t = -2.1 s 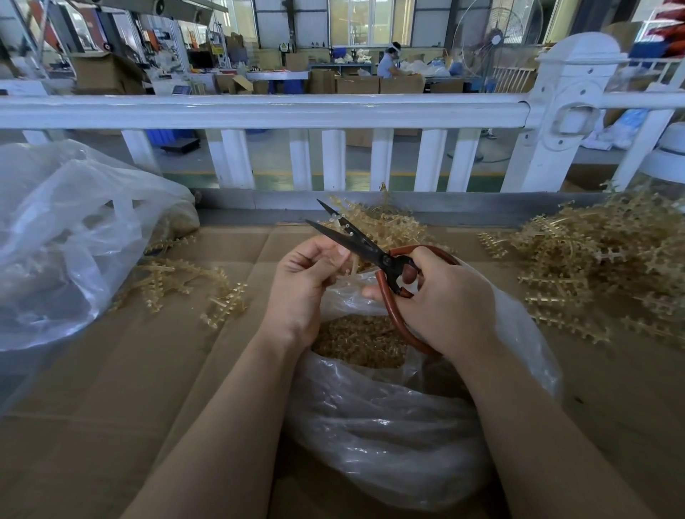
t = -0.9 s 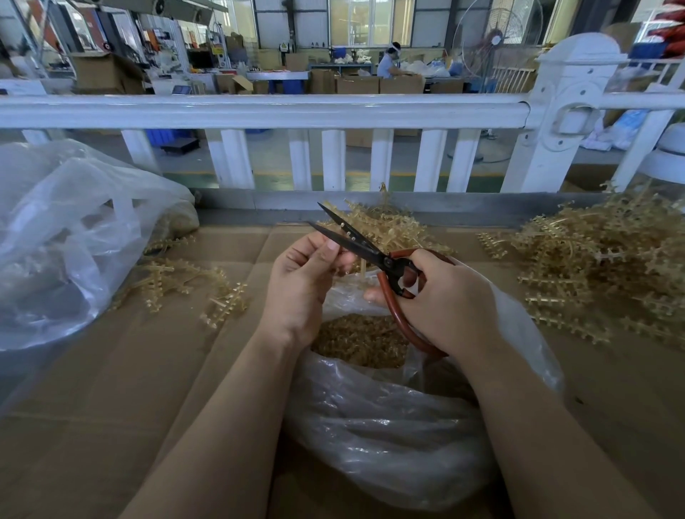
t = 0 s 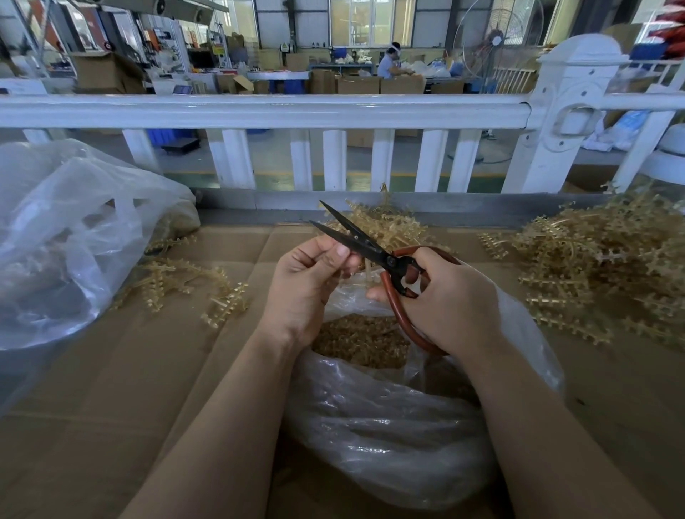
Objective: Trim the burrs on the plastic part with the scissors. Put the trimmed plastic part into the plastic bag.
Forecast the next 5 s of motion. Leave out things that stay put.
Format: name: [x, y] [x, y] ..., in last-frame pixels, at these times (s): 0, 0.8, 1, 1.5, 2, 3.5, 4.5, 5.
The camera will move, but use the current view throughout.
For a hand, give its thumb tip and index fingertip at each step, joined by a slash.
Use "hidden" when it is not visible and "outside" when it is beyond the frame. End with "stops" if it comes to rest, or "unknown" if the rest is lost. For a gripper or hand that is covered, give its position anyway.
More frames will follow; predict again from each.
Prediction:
red-handled scissors: [389, 261] [388, 261] [389, 261] [389, 261] [388, 261] [417, 238] [445, 222] [393, 255]
gold plastic sprig: [355, 242] [354, 239] [358, 238] [360, 242] [361, 242] [368, 246] [371, 241] [345, 228]
left hand: [348, 252]/[355, 255] [347, 247]/[351, 254] [345, 248]/[348, 256] [351, 252]/[355, 258] [350, 253]/[357, 251] [347, 256]/[351, 250] [361, 256]/[362, 266] [342, 249]/[347, 229]
right hand: [368, 285]/[402, 276] [365, 286]/[406, 280] [369, 281]/[411, 281] [368, 284]/[412, 281] [368, 283]/[402, 276] [390, 258]/[397, 267] [406, 232]/[417, 246] [365, 284]/[391, 273]

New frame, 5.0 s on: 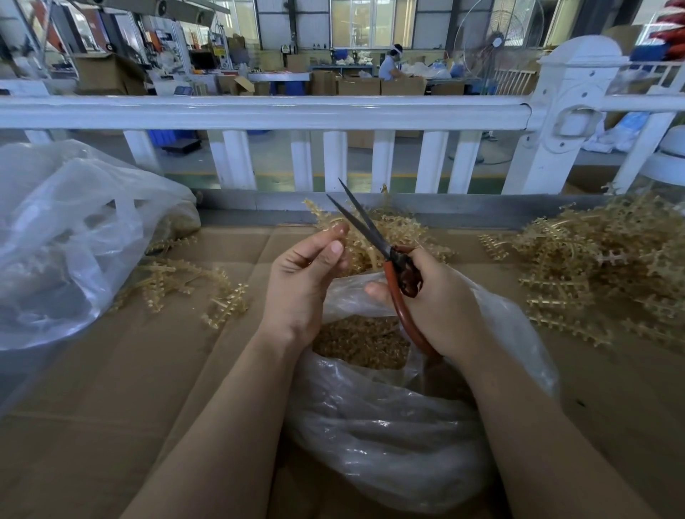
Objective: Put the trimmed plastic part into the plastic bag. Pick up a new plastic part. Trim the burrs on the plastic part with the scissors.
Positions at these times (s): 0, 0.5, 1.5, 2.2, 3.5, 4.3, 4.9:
red-handled scissors: [392, 257] [385, 269] [385, 267] [385, 268] [387, 267] stops
gold plastic sprig: [345, 230] [329, 233] [323, 234] [325, 235] [344, 240] [337, 230] [340, 230]
left hand: [341, 250]/[346, 231] [338, 250]/[339, 234] [340, 249]/[331, 238] [338, 250]/[332, 241] [339, 253]/[348, 254] [335, 244]/[344, 249] [344, 252]/[349, 253]
right hand: [364, 285]/[391, 274] [358, 301]/[390, 283] [362, 296]/[394, 281] [363, 295]/[391, 277] [366, 292]/[399, 281] stops

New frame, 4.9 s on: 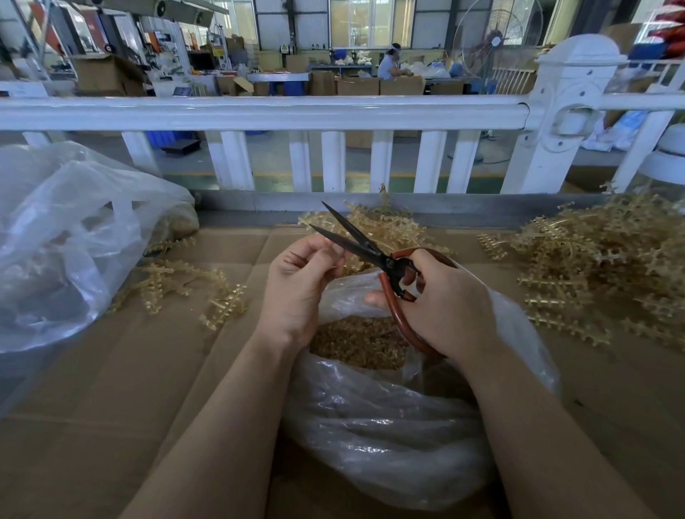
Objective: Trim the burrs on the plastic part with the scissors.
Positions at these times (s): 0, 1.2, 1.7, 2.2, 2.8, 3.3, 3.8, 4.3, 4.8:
left hand: [342, 252]/[347, 253] [334, 251]/[335, 252] [327, 237]/[337, 239] [329, 245]/[332, 240] [326, 242]/[330, 238] [336, 244]/[339, 247] [344, 251]/[341, 249] [343, 254]/[344, 255] [344, 256]/[347, 254]
right hand: [366, 292]/[396, 273] [366, 291]/[400, 280] [363, 292]/[407, 283] [365, 291]/[401, 278] [368, 285]/[402, 281] [367, 288]/[399, 278] [365, 291]/[399, 278] [365, 289]/[410, 287] [366, 289]/[399, 283]

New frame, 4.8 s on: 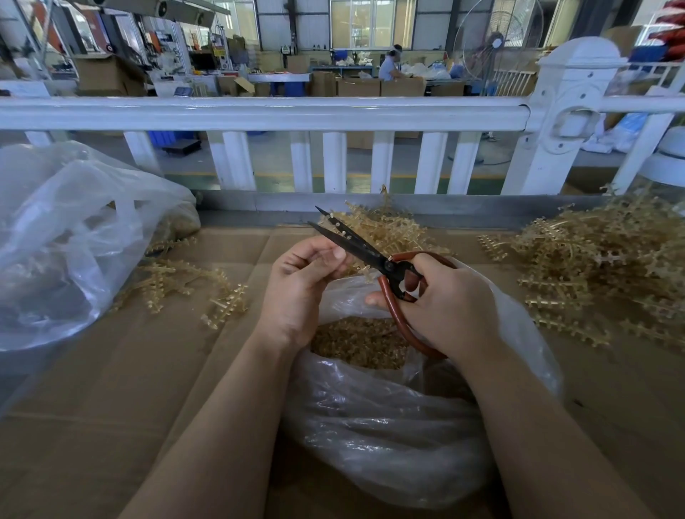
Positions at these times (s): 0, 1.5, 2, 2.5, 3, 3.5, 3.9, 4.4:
gold plastic sprig: [348, 237] [358, 245] [361, 246] stops
right hand: [368, 289]/[401, 283] [369, 291]/[403, 280] [370, 287]/[398, 275] [368, 285]/[402, 278] [369, 288]/[399, 278] [371, 285]/[394, 272] [371, 287]/[394, 275] [375, 284]/[380, 288]

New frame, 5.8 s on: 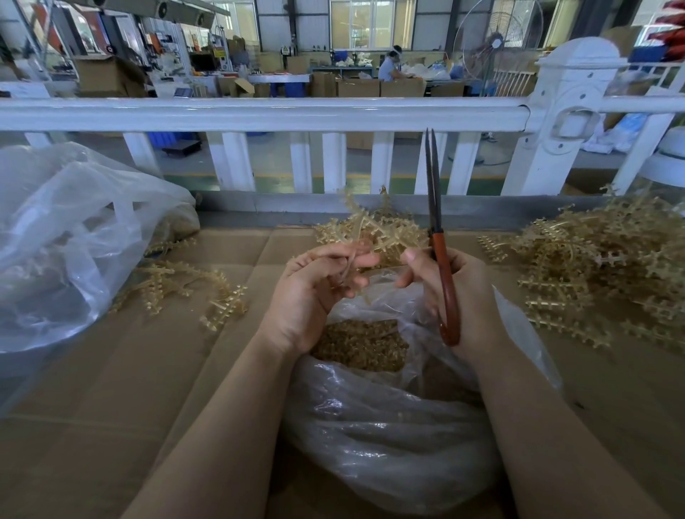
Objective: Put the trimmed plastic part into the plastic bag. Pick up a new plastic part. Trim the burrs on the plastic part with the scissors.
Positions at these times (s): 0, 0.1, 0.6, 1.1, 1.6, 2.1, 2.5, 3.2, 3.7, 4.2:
red-handled scissors: [438, 233] [444, 232] [428, 239] [433, 236] [435, 235] [432, 234] [429, 237] [447, 228] [404, 248] [384, 267]
gold plastic sprig: [355, 240] [357, 239] [377, 246] [375, 249] [376, 248] [375, 251] [375, 253] [306, 197] [336, 224] [317, 228]
left hand: [347, 265]/[366, 253] [346, 268]/[367, 257] [360, 272]/[381, 266] [355, 258]/[364, 268] [349, 253]/[358, 259] [383, 287]/[372, 266] [342, 244]/[328, 200] [310, 232]/[317, 232] [329, 235]/[346, 238] [321, 235]/[328, 226]
right hand: [407, 249]/[404, 265] [416, 244]/[407, 260] [399, 265]/[399, 275] [401, 262]/[403, 268] [403, 260]/[403, 267] [402, 262]/[401, 267] [399, 263]/[399, 268] [422, 240]/[408, 260] [371, 273]/[388, 279] [360, 292]/[385, 285]

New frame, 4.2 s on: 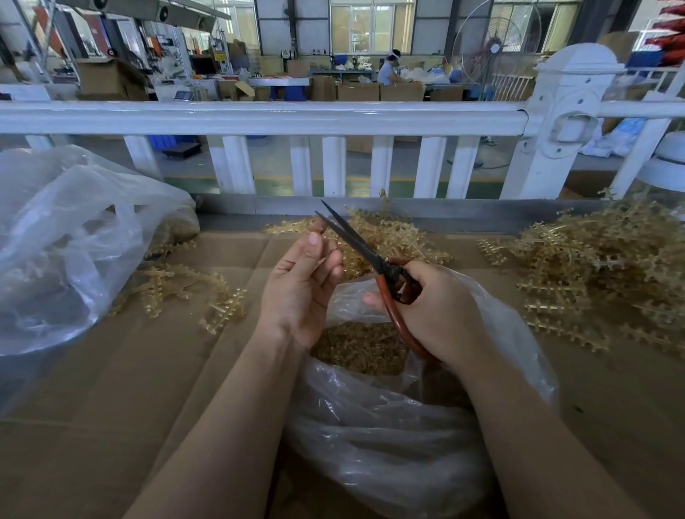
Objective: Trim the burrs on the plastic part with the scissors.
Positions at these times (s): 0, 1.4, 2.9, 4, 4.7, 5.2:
gold plastic sprig: [318, 231] [331, 239] [338, 239] [330, 232] stops
left hand: [322, 238]/[329, 229] [345, 255]/[345, 241] [349, 260]/[346, 254] [352, 264]/[354, 252] [353, 269]/[359, 250] [352, 270]/[355, 258]
right hand: [361, 295]/[385, 288] [367, 294]/[395, 280] [367, 290]/[401, 286] [368, 292]/[409, 288] [369, 288]/[403, 285] [371, 291]/[404, 292]

